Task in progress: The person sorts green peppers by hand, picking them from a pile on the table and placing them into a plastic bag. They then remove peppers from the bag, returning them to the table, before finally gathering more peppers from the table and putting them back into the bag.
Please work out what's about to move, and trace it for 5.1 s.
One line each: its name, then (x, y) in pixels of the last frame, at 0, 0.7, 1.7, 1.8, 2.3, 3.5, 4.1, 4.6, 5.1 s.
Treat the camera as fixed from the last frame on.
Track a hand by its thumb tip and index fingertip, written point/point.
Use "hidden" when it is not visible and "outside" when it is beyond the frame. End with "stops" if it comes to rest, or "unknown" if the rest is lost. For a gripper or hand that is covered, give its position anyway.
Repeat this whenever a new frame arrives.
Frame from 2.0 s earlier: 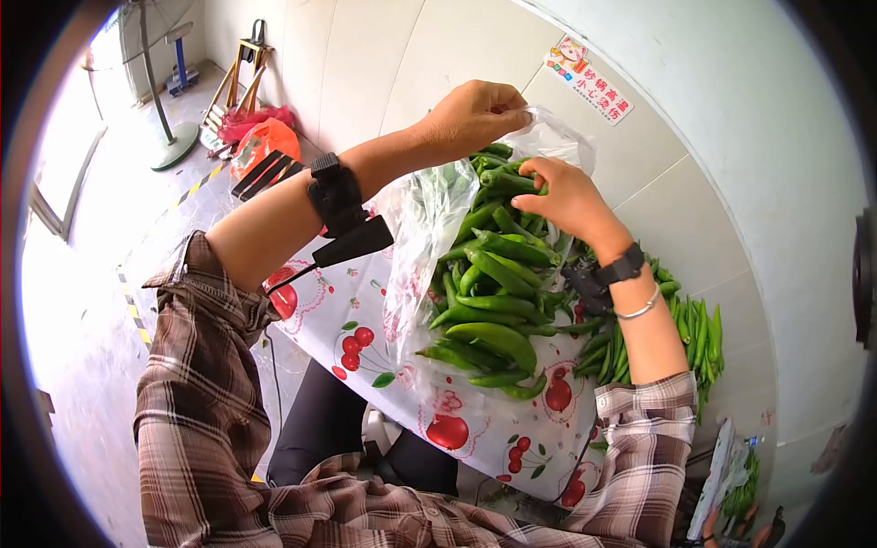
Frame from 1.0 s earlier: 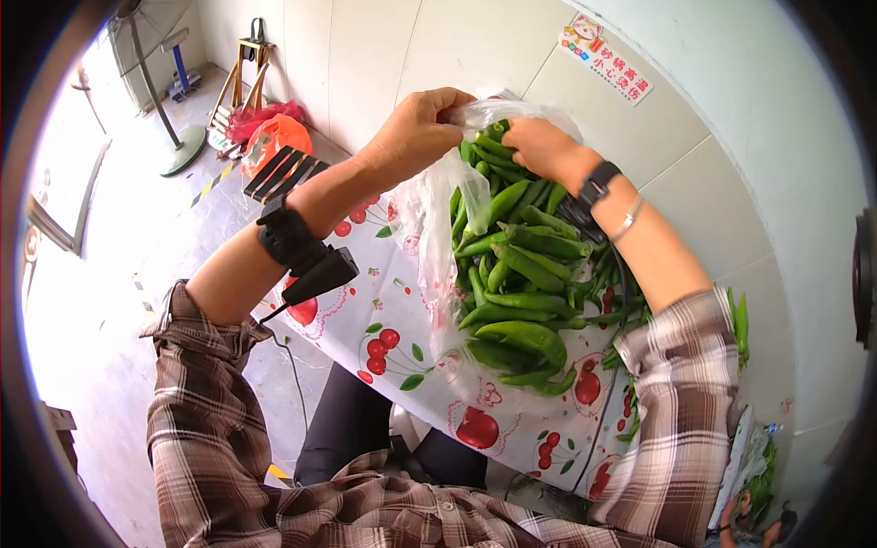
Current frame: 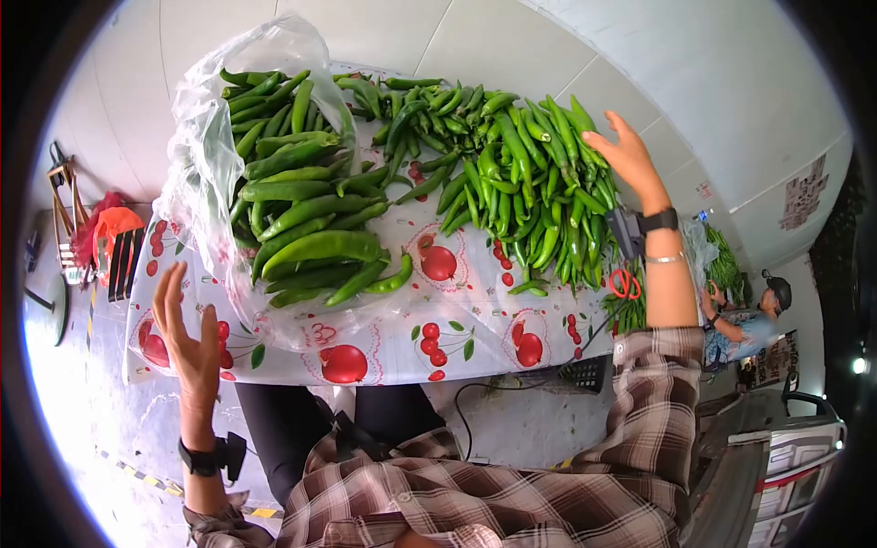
clear plastic bag: (274, 185) (274, 185) (274, 185) (259, 182) (231, 208) (263, 171) (268, 176) (268, 180) (265, 183)
bunch of long green peppers: (582, 133) (569, 123) (577, 78) (517, 86) (283, 154) (219, 179) stops
left hand: (201, 313)/(181, 265) (213, 316)/(213, 288) (223, 295)/(182, 253) (244, 264)/(196, 216) (129, 279)/(144, 270) (160, 311)/(167, 297) (172, 312)/(168, 298) (173, 310)/(171, 300) (175, 309)/(176, 300)
right hand: (587, 135)/(611, 113) (565, 137)/(572, 105) (567, 106)/(573, 63) (501, 112)/(502, 53) (234, 200)/(235, 146) (582, 153)/(606, 120) (578, 152)/(592, 131) (577, 155)/(586, 130) (577, 156)/(585, 132)

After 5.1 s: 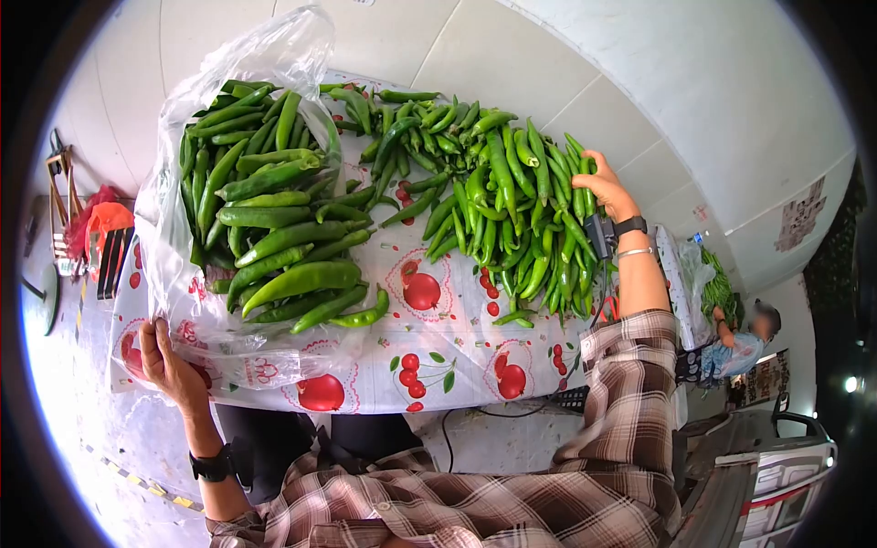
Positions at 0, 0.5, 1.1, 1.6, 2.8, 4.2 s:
clear plastic bag: (249, 199) (255, 195) (249, 198) (227, 214) (165, 240) (242, 219)
bunch of green peppers: (578, 171) (579, 177) (585, 185) (576, 177) (154, 255) (177, 303)
left hand: (156, 327)/(157, 318) (158, 327)/(156, 316) (161, 325)/(163, 314) (159, 326)/(158, 316) (86, 353)/(90, 335) (140, 333)/(153, 328)
right hand: (573, 182)/(582, 156) (570, 187)/(578, 157) (577, 187)/(588, 159) (576, 179)/(588, 156) (149, 266)/(153, 200) (552, 182)/(564, 149)

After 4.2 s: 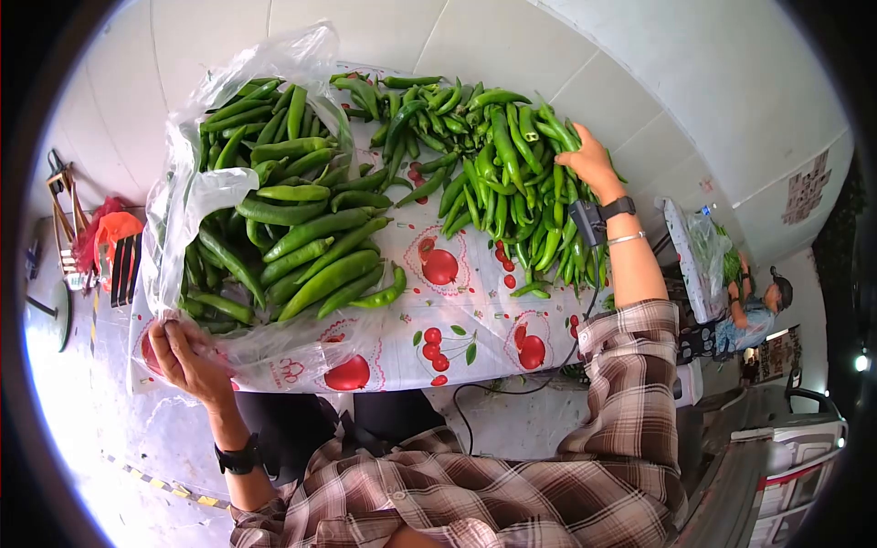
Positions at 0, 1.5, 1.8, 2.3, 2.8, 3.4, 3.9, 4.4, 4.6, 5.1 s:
clear plastic bag: (260, 205) (236, 222) (241, 216) (254, 208) (246, 209) (238, 223) (209, 258) (195, 269) (208, 253) (166, 293)
bunch of green peppers: (562, 140) (607, 181) hidden hidden hidden hidden hidden hidden hidden hidden
bunch of long green peppers: hidden hidden (504, 141) (499, 130) (511, 130) (516, 131) (513, 138) (537, 149) (537, 156) (543, 117)
left hand: (161, 326)/(174, 320) (137, 362)/(144, 347) (139, 362)/(145, 347) (141, 362)/(145, 344) (141, 362)/(146, 346) (139, 362)/(143, 345) (142, 362)/(143, 343) (180, 320)/(142, 265) (167, 286)/(149, 246) (69, 290)/(87, 271)
right hand: (559, 156)/(569, 123) (483, 167)/(473, 160) (581, 143)/(583, 143) (491, 154)/(507, 109) (513, 147)/(525, 117) (516, 161)/(524, 121) (532, 172)/(522, 124) (544, 185)/(541, 136) (542, 190)/(540, 140) (549, 142)/(544, 95)

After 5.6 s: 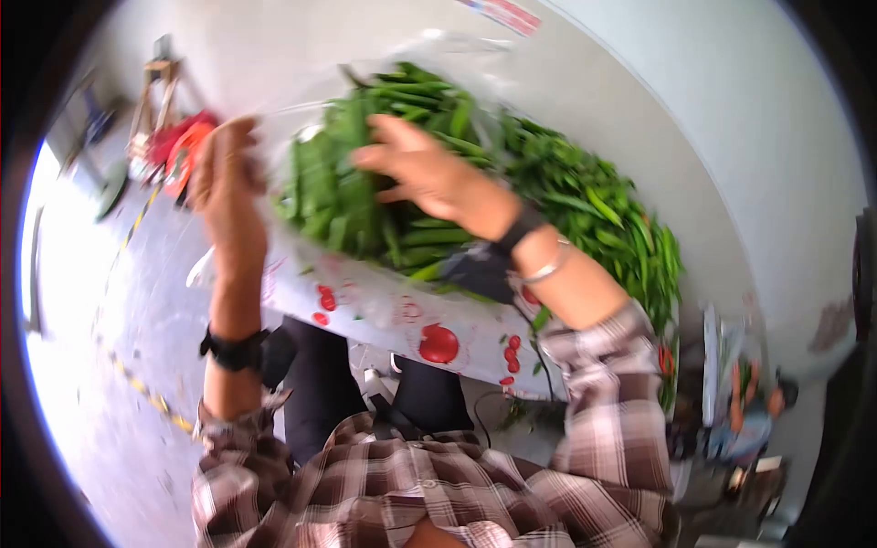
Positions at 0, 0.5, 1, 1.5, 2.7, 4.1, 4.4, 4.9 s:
clear plastic bag: (384, 171) (403, 188) (422, 189) (426, 181) (406, 182) (416, 183) (413, 187) (385, 192)
bunch of long green peppers: (336, 164) (331, 188) stops
single green pepper: hidden (548, 306) (556, 303) (697, 245) hidden hidden hidden hidden
bunch of green peppers: hidden hidden hidden (673, 259) (667, 255) (694, 252) (704, 238) (617, 158)
left hand: (228, 130)/(252, 122) (259, 164)/(281, 153) (264, 186)/(280, 175) (256, 198)/(269, 186) (241, 198)/(249, 186) (250, 195)/(263, 183) (259, 193)/(272, 185) (255, 160)/(279, 153)
right hand: (362, 153)/(366, 134) (564, 281)/(567, 266) (547, 318)/(550, 288) (690, 256)/(700, 243) (665, 256)/(677, 241) (693, 250)/(695, 244) (692, 261)/(705, 234) (626, 159)/(613, 146)

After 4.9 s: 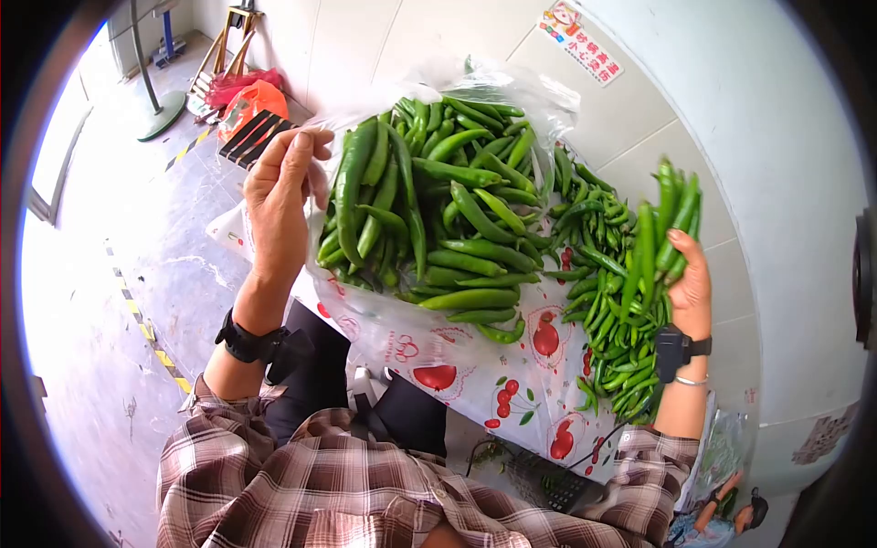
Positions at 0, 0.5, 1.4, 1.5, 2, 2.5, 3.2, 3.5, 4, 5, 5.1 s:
clear plastic bag: (425, 205) (436, 185) (463, 208) (462, 207) (455, 197) (450, 196) (455, 194) (452, 195) (450, 197) (427, 210) (420, 207)
bunch of green peppers: (665, 230) (442, 141) hidden hidden hidden hidden hidden hidden hidden (429, 155) (429, 155)
bunch of green peppers: hidden hidden (654, 414) (647, 416) (660, 430) (663, 398) (667, 395) (678, 399) (691, 411) (684, 305) (662, 261)
left hand: (301, 135)/(328, 135) (303, 111)/(321, 107) (327, 158)/(339, 149) (329, 155)/(339, 147) (312, 147)/(321, 138) (309, 148)/(313, 138) (320, 149)/(321, 138) (306, 146)/(312, 137) (286, 154)/(297, 141) (286, 139)/(311, 135) (278, 126)/(306, 121)
right hand: (673, 234)/(664, 217) (452, 114)/(443, 121) (650, 419)/(653, 417) (647, 418)/(653, 416) (656, 436)/(668, 427) (658, 398)/(672, 394) (660, 398)/(661, 399) (670, 398)/(669, 400) (685, 409)/(686, 407) (687, 315)/(675, 293) (667, 264)/(649, 242)

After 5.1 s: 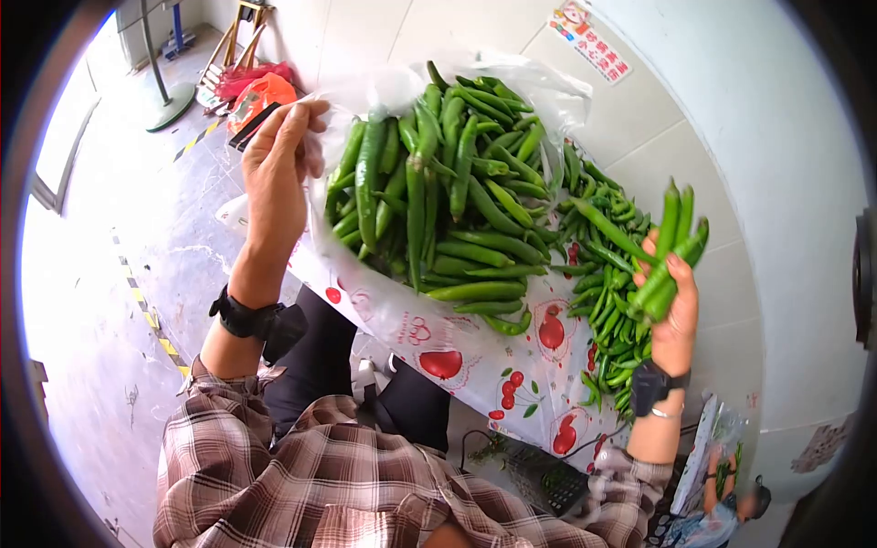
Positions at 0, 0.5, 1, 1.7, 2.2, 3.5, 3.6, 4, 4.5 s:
clear plastic bag: (432, 192) (429, 181) (430, 193) (450, 192) (469, 198) (468, 198) (469, 197) (462, 194) (462, 199)
bunch of green peppers: (667, 253) (454, 122) (442, 130) stops
bunch of green peppers: hidden hidden hidden hidden (650, 403) (661, 377) (666, 384) (665, 385) (670, 407)
left hand: (295, 109)/(322, 106) (306, 84)/(334, 82) (311, 107)/(337, 108) (304, 143)/(324, 139) (311, 147)/(329, 139) (309, 150)/(323, 141) (311, 148)/(326, 136) (313, 149)/(331, 140) (308, 158)/(327, 156)
right hand: (672, 257)/(656, 236) (447, 133)/(462, 109) (513, 143)/(511, 143) (447, 231)/(451, 223) (666, 376)/(667, 370) (649, 388)/(670, 373) (654, 394)/(673, 377) (655, 393)/(673, 378) (677, 413)/(691, 396)

